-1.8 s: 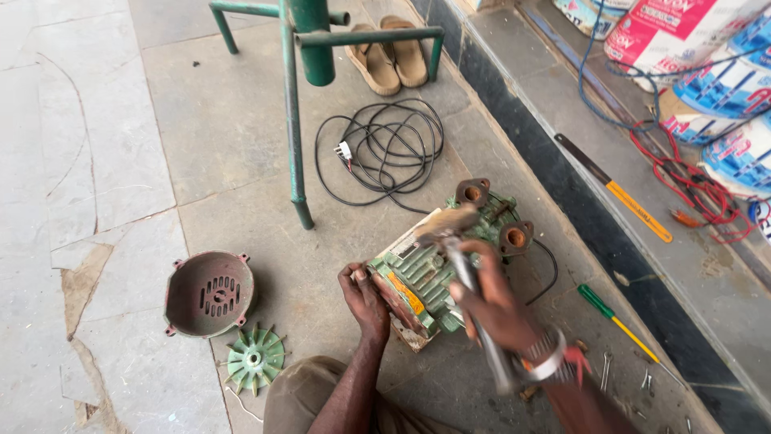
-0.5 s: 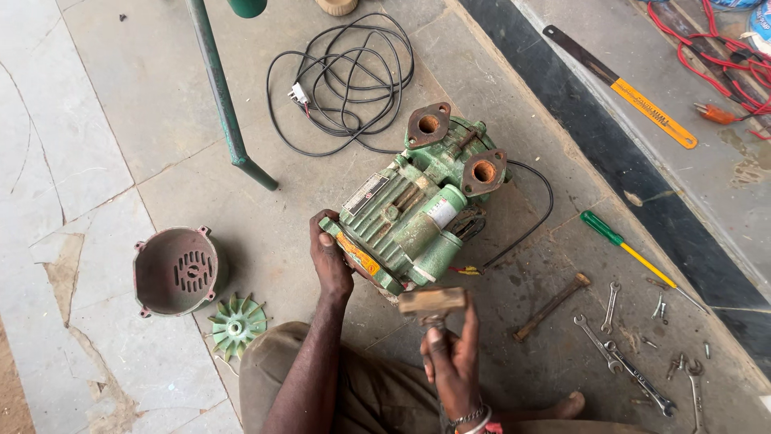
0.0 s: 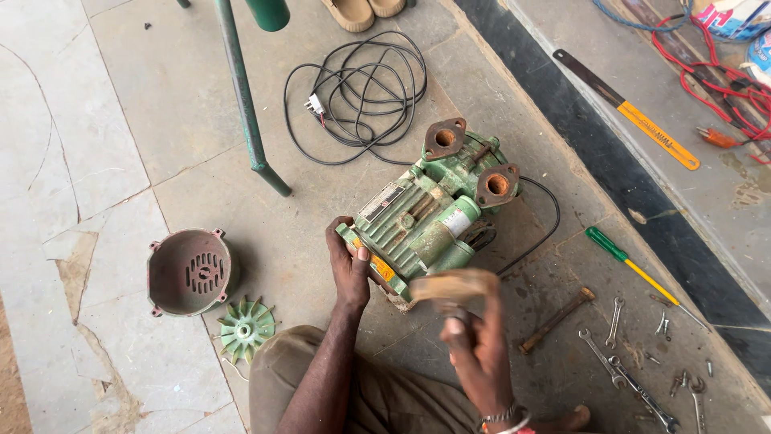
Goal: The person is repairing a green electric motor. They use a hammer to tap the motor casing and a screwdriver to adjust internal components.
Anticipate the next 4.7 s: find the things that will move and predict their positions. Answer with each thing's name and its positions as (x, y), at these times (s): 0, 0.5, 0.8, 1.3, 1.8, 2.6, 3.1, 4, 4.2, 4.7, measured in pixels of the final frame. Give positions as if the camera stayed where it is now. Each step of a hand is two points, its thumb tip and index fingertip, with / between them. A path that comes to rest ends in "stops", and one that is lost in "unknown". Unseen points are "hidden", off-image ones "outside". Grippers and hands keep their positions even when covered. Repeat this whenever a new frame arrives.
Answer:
metal-handled hammer: (457, 317) (472, 306) (474, 306) (455, 308) (472, 306) (492, 333) (425, 341) (427, 356) (455, 333) (437, 284)
left hand: (365, 247)/(348, 219) (367, 243)/(352, 216) (367, 242)/(352, 216) (362, 241)/(350, 216) (357, 243)/(349, 219) (393, 280)/(340, 219) (384, 262)/(348, 225) (358, 255)/(327, 207) (331, 237)/(344, 211) (323, 238)/(344, 215)
right hand: (457, 321)/(495, 273) (465, 310)/(499, 259) (465, 311)/(495, 261) (454, 310)/(479, 258) (464, 307)/(498, 256) (483, 334)/(516, 298) (419, 332)/(458, 303) (428, 361)/(455, 312) (449, 345)/(484, 295) (425, 314)/(466, 225)

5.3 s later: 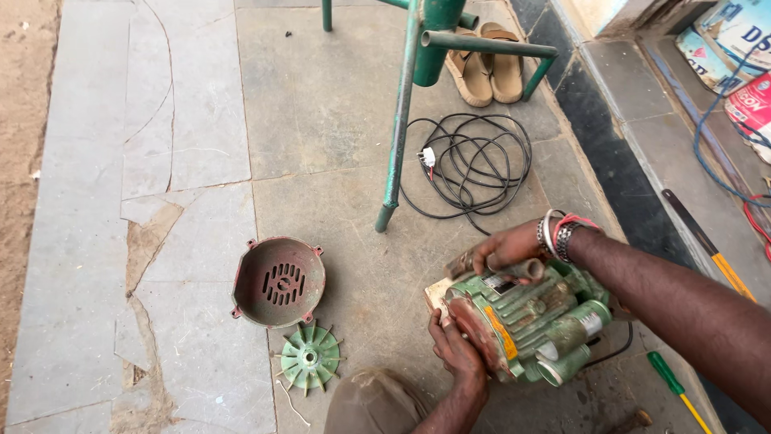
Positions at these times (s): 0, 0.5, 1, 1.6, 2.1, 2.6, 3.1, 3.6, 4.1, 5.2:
metal-handled hammer: (488, 265) (469, 244) (449, 241) (462, 246) (459, 237) (465, 242) (468, 254) (471, 258) (477, 259) (493, 245)
right hand: (490, 270)/(479, 274) (495, 253)/(491, 245) (472, 251)/(467, 247) (485, 250)/(478, 241) (486, 251)/(482, 237) (499, 249)/(493, 243) (500, 262)/(493, 254) (508, 261)/(492, 254) (513, 261)/(497, 255) (526, 259)/(511, 246)

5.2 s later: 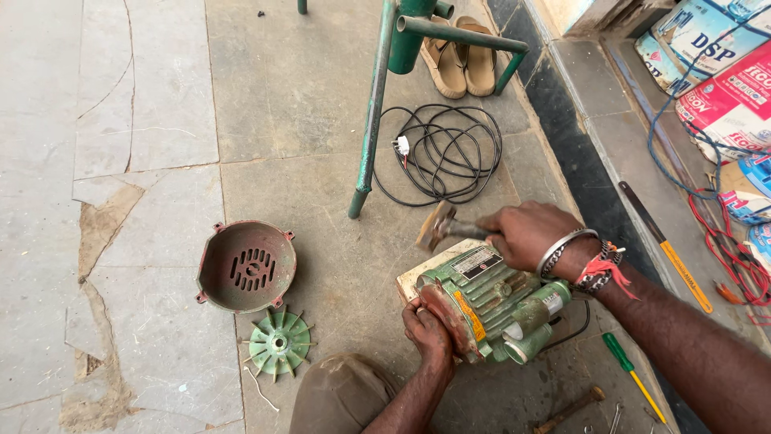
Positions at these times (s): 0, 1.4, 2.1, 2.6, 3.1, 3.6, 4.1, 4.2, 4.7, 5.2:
metal-handled hammer: (463, 230) (477, 224) (465, 241) (468, 254) outside (460, 413) (479, 409) (473, 404) (484, 412) (484, 410)
green electric pump motor: (500, 297) (491, 292) (489, 294) (494, 291) (473, 283) (455, 277) (458, 277) (460, 278) (467, 278) (470, 276)
left hand: (418, 305)/(421, 296) (417, 304)/(419, 295) (417, 307)/(420, 297) (416, 307)/(418, 297) (390, 287)/(395, 280) (374, 273)/(382, 272) (377, 278)/(382, 268) (379, 278)/(383, 267) (387, 276)/(388, 265) (390, 274)/(391, 261)
right hand: (494, 243)/(480, 231) (501, 257)/(483, 237) (496, 256)/(482, 238) (514, 294)/(506, 258) outside/(525, 404) (457, 394)/(474, 387) (482, 402)/(510, 383) (476, 398)/(506, 377) (488, 399)/(518, 378) (490, 391)/(518, 371)

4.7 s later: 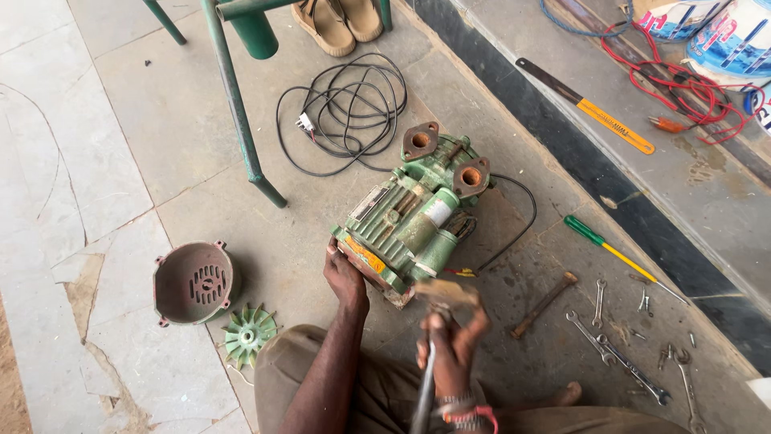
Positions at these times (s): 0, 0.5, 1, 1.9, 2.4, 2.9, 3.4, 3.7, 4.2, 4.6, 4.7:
metal-handled hammer: (437, 330) (441, 329) (441, 328) (444, 328) (435, 331) (440, 325) (439, 325) (445, 330) (437, 306) (460, 300) (476, 309)
right hand: (434, 318)/(466, 289) (438, 310)/(467, 283) (439, 307)/(466, 280) (432, 307)/(465, 275) (425, 312)/(447, 282) (431, 307)/(463, 279) (429, 309)/(460, 281) (430, 310)/(460, 279) (434, 292)/(462, 252) (448, 310)/(470, 255) (463, 317)/(475, 264)

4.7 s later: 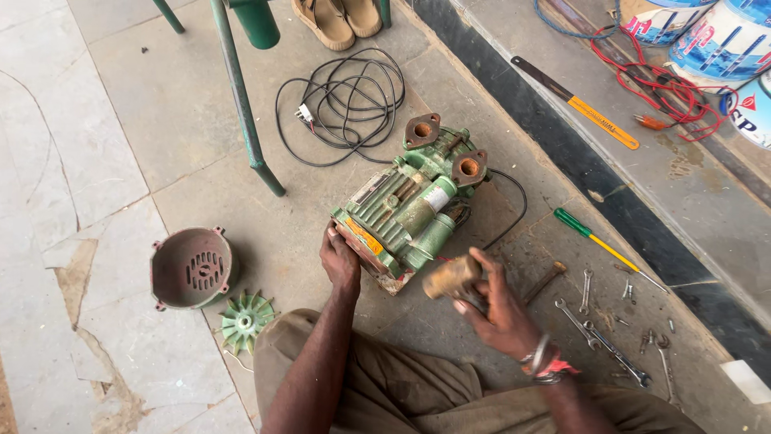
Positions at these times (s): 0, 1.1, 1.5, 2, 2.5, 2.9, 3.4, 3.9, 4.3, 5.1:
green and yellow screwdriver: (600, 242) (605, 247) (568, 283) (413, 335) (411, 329) (412, 327) (414, 324) (416, 329) (415, 326) (410, 341)
green electric pump motor: (411, 203) (398, 190) stops
small wooden board: (404, 222) (394, 207) (389, 208) stops
left hand: (329, 222)/(333, 214) (370, 226)/(327, 197) (384, 238)/(330, 220) (394, 267)/(389, 248) (392, 269)/(381, 249) (393, 269)/(382, 249) (395, 268)/(385, 252) (412, 296)/(415, 283) (420, 303)/(419, 290) (404, 307)/(409, 273)
right hand: (458, 302)/(470, 251) (569, 203)/(582, 217) (554, 305)/(555, 303) (423, 366)/(424, 327) (419, 363)/(421, 324) (422, 363)/(423, 325) (424, 360)/(425, 322) (444, 375)/(430, 347) (428, 370)/(438, 341) (433, 348)/(414, 344)

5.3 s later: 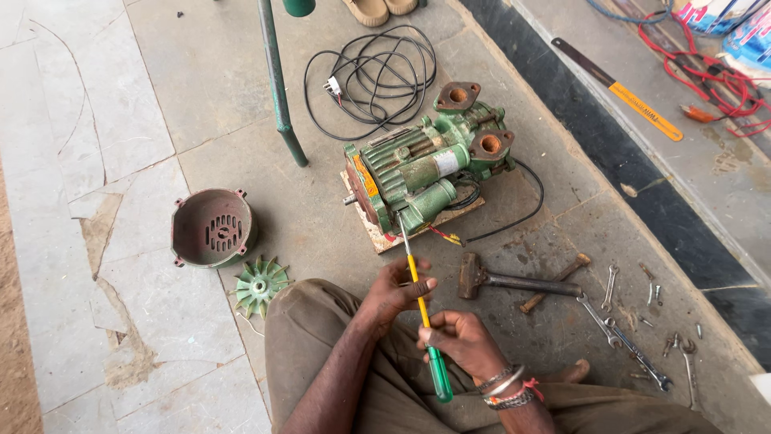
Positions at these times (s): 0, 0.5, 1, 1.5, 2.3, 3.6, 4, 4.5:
green and yellow screwdriver: (423, 309) (431, 309) (431, 308) (430, 305) (481, 303) (441, 314) (487, 311) (461, 291)
left hand: (431, 281)/(428, 265) (428, 277)/(423, 255) (426, 266)/(418, 253) (428, 262)/(419, 244) (395, 211)/(391, 218) (416, 243)/(421, 236) (423, 222)/(424, 210) (410, 228)/(409, 223)
right hand: (423, 332)/(422, 331) (430, 323)/(424, 322) (428, 315)/(430, 306) (422, 313)/(429, 306) (466, 307)/(470, 304) (432, 312)/(439, 314) (479, 308)/(482, 309) (458, 288)/(460, 288)

